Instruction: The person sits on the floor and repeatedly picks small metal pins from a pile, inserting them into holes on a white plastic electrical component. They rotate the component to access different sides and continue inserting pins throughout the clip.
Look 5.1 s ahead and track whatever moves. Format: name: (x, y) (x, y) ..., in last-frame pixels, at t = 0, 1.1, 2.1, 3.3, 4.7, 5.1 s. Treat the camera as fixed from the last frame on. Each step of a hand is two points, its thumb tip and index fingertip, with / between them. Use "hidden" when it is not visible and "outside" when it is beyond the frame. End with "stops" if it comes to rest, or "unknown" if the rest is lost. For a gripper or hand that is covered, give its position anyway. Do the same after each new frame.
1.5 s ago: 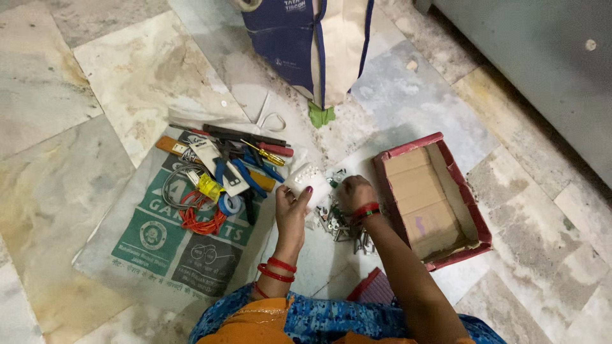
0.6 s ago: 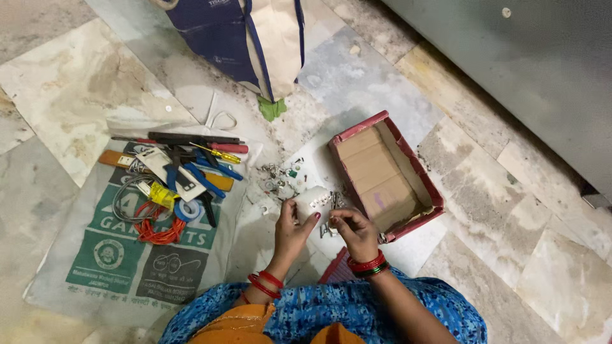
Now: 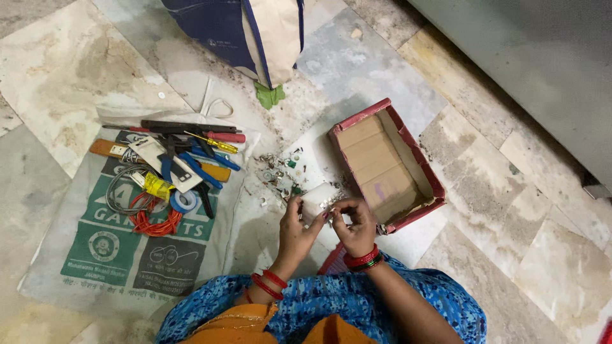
white plastic block with holes: (318, 202) (319, 201) (257, 169) (274, 176) (300, 191) (301, 191)
small metal pin: hidden hidden hidden (336, 208) (319, 208) (319, 209)
left hand: (324, 214)/(307, 197) (322, 214)/(308, 196) (258, 176)/(246, 169) (276, 185)/(262, 174) (303, 199)/(289, 188) (304, 201)/(291, 189)
right hand: (335, 211)/(339, 205) (335, 208)/(343, 208) (296, 166)/(292, 159) (341, 210)/(341, 206) (328, 207)/(327, 201) (328, 206)/(327, 202)

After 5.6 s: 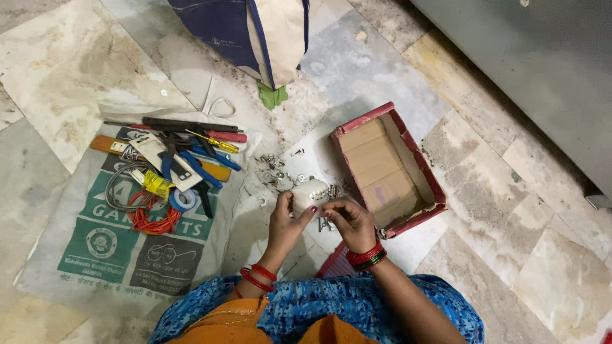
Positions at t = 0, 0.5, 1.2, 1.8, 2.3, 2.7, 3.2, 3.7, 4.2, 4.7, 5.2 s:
white plastic block with holes: (310, 197) (313, 199) (314, 201) (314, 201) (315, 203) (267, 171) (251, 164) (257, 168) (290, 177) (308, 193) (318, 199)
small metal pin: hidden hidden hidden hidden hidden hidden hidden hidden (338, 214) (328, 218) (323, 215)
left hand: (313, 209)/(298, 195) (316, 210)/(300, 196) (319, 216)/(301, 198) (319, 216)/(302, 199) (321, 220)/(304, 203) (271, 183)/(255, 174) (253, 175)/(236, 167) (259, 178)/(244, 170) (288, 190)/(278, 175) (310, 206)/(295, 188) (319, 214)/(303, 195)
right hand: (328, 212)/(326, 209) (330, 211)/(329, 203) (326, 211)/(327, 206) (326, 210)/(328, 205) (326, 210)/(332, 208) (340, 199)/(342, 193) (308, 174)/(306, 169) (295, 165)/(295, 163) (344, 214)/(341, 209) (337, 214)/(336, 210) (332, 214)/(334, 211)

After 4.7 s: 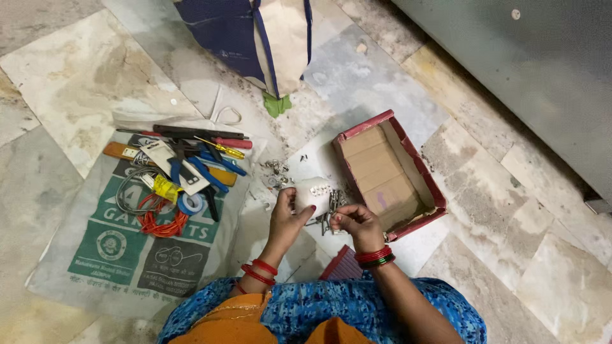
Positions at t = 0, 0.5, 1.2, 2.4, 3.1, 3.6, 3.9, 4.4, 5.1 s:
white plastic block with holes: (312, 195) (321, 201) (323, 202) (324, 206) (323, 205) (324, 206) (330, 206) stops
small metal pin: (331, 220) (327, 217) (328, 215) (328, 213) (330, 208) hidden hidden hidden hidden
left hand: (313, 207)/(299, 191) (322, 216)/(307, 197) (326, 217)/(308, 197) (326, 220)/(311, 201) (326, 221)/(311, 198) (326, 221)/(312, 199) (327, 222)/(317, 200) (331, 221)/(323, 195) (331, 223)/(320, 203)
right hand: (340, 216)/(339, 212) (335, 215)/(338, 213) (331, 215)/(336, 212) (332, 214)/(341, 213) (334, 209)/(336, 204) (337, 210)/(344, 196) (339, 214)/(346, 186) (338, 220)/(347, 187) (336, 218)/(349, 193)

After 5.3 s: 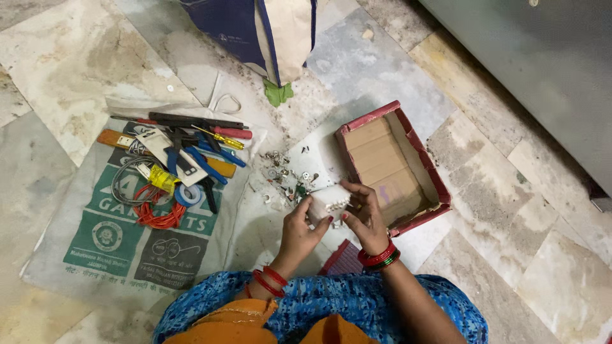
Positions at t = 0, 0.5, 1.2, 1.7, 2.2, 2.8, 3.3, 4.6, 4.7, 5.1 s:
white plastic block with holes: (329, 204) (329, 203) (327, 200) (329, 198) (244, 152) (245, 152) (256, 156) (296, 179) stops
left hand: (329, 218)/(319, 197) (327, 214)/(320, 192) (306, 200)/(305, 197) (311, 202)/(302, 182) (248, 167)/(238, 161) (246, 167)/(238, 158) (257, 169)/(248, 161) (290, 187)/(286, 178) stops
right hand: (344, 214)/(352, 189) (345, 214)/(347, 192) (337, 214)/(348, 193) (341, 214)/(350, 193) (346, 200)/(347, 189) (300, 188)/(293, 179) (292, 175)/(292, 170) (332, 211)/(329, 203) stops

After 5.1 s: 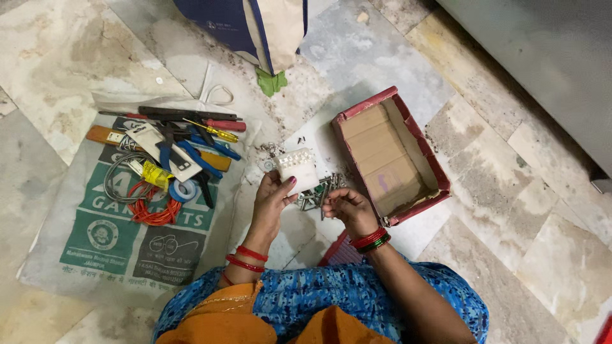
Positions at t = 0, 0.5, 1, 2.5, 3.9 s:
white plastic block with holes: (297, 170) (302, 174) (316, 187) (321, 192) (322, 195)
small metal pin: (323, 204) (324, 209) (336, 196) stops
left hand: (292, 179)/(287, 171) (295, 183)/(291, 174) (312, 203)/(303, 185) (320, 210)/(314, 188) (323, 213)/(315, 192)
right hand: (335, 201)/(333, 195) (332, 209)/(333, 204) (343, 199)/(342, 195) (347, 197)/(355, 191) (343, 200)/(350, 197)

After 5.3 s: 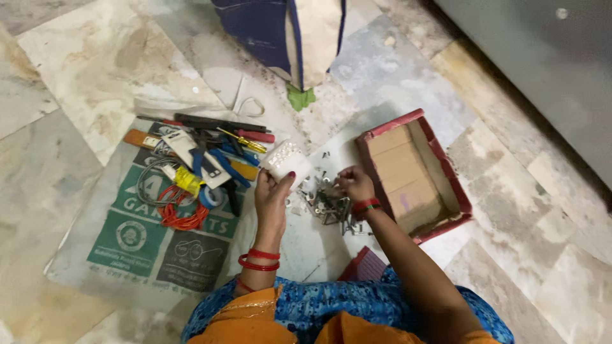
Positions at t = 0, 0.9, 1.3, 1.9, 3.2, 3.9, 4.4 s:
white plastic block with holes: (286, 164) (293, 164) (295, 164) (296, 163) (352, 206) stops
small metal pin: hidden hidden hidden hidden (367, 227) (366, 215) (366, 214)
left hand: (291, 175)/(280, 161) (296, 176)/(287, 161) (297, 176)/(289, 162) (299, 175)/(290, 160) (354, 224)/(345, 203) stops
right hand: (341, 179)/(340, 176) (325, 223)/(321, 217) (322, 222)/(323, 217) (317, 220)/(318, 216) (375, 222)/(375, 216) stops

